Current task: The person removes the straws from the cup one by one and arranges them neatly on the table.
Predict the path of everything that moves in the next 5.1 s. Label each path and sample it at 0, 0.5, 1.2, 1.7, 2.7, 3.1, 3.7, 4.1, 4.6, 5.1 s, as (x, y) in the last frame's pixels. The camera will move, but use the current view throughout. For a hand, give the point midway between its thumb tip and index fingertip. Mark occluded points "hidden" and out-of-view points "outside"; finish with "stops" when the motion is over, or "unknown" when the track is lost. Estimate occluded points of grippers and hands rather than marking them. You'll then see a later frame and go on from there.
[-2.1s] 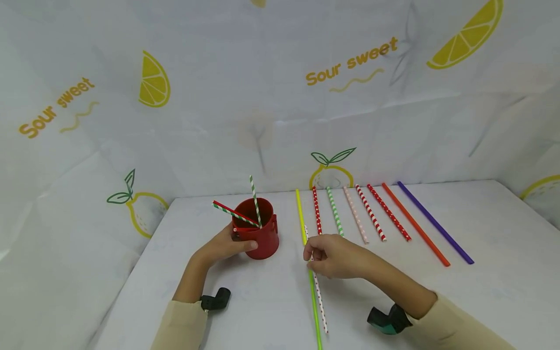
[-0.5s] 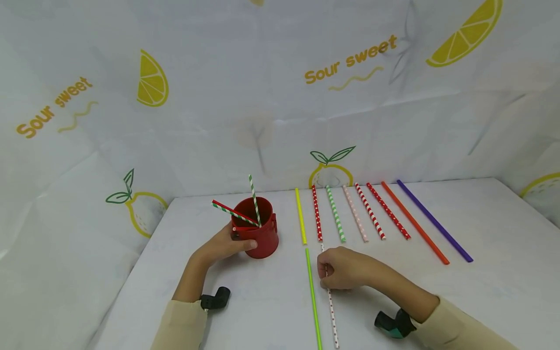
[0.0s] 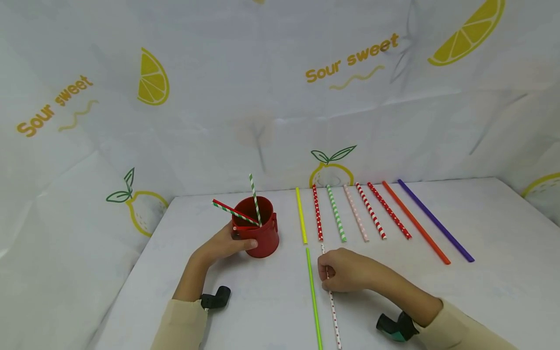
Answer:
green and white striped straw: (255, 200) (255, 200) (255, 200) (255, 200) (242, 201) (243, 201) (243, 195) (256, 189) (266, 185) (277, 185)
right hand: (331, 287) (329, 286) (290, 218) (263, 210) (254, 221) (251, 219) (251, 209) (260, 195) (271, 187) (284, 183)

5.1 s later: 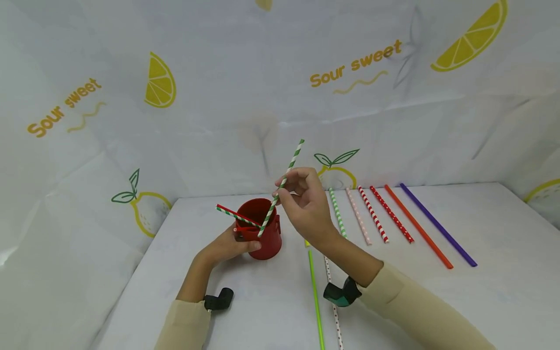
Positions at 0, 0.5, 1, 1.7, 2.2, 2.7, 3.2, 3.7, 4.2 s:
green and white striped straw: (281, 188) (297, 199) (310, 222) (334, 267) (347, 282) (355, 290) (359, 298) (363, 299) (365, 299)
right hand: (288, 186) (305, 192) (315, 214) (331, 253) (344, 271) (352, 279) (357, 288) (361, 292) (361, 292)

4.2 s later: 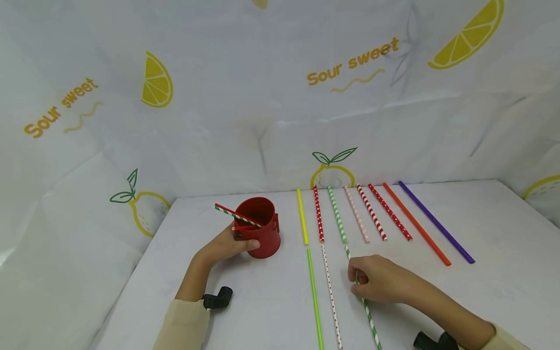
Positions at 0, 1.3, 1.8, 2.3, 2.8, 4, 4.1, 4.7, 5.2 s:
teal-green and white striped straw: (237, 217) (237, 217) (237, 217) (237, 217) (237, 217) (245, 223) (247, 223) (253, 213) (255, 205)
right hand: (359, 290) (343, 264) (297, 224) (262, 221) (252, 222) (254, 228) (256, 227) (259, 224) (259, 213)

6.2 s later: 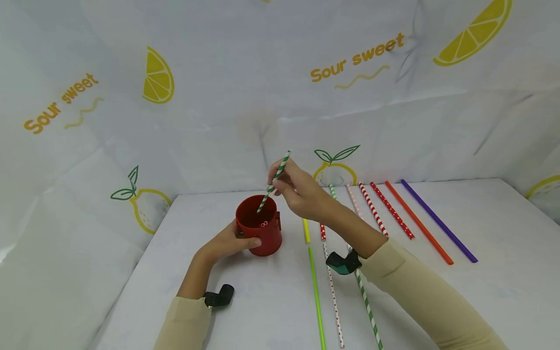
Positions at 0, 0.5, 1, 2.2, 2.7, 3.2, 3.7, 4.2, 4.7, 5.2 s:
teal-green and white striped straw: (274, 182) (293, 174) (306, 181) (360, 263) (370, 273) (384, 294) (392, 296) stops
right hand: (279, 181) (295, 173) (307, 168) (349, 241) (365, 261) (379, 278) (386, 282) stops

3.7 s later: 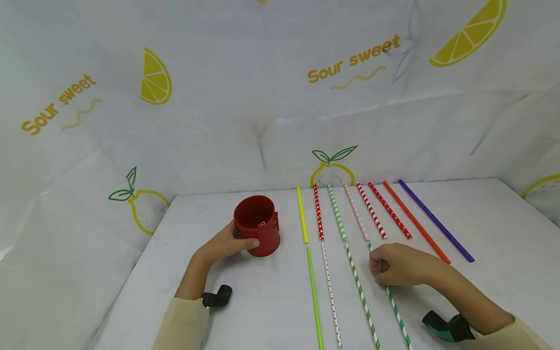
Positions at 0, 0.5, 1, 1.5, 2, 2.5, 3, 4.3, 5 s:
right hand: (384, 282) (385, 283) (386, 283) (385, 283) (383, 277) (356, 257) (318, 237) (265, 228) (270, 226)

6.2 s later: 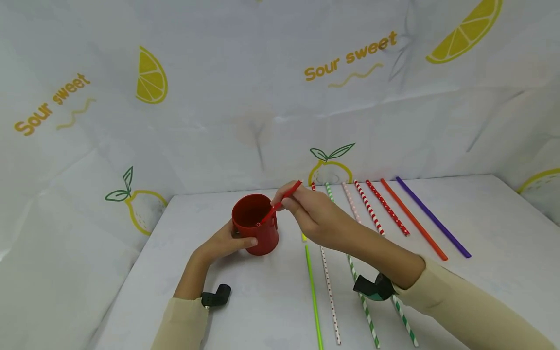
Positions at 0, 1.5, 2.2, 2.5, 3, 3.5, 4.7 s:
solid red plastic straw: (281, 202) (323, 239) (367, 261) (381, 267) (407, 288) (415, 294) (407, 292)
right hand: (286, 205) (317, 219) (355, 233) (370, 239) (389, 257) (401, 274) (397, 275)

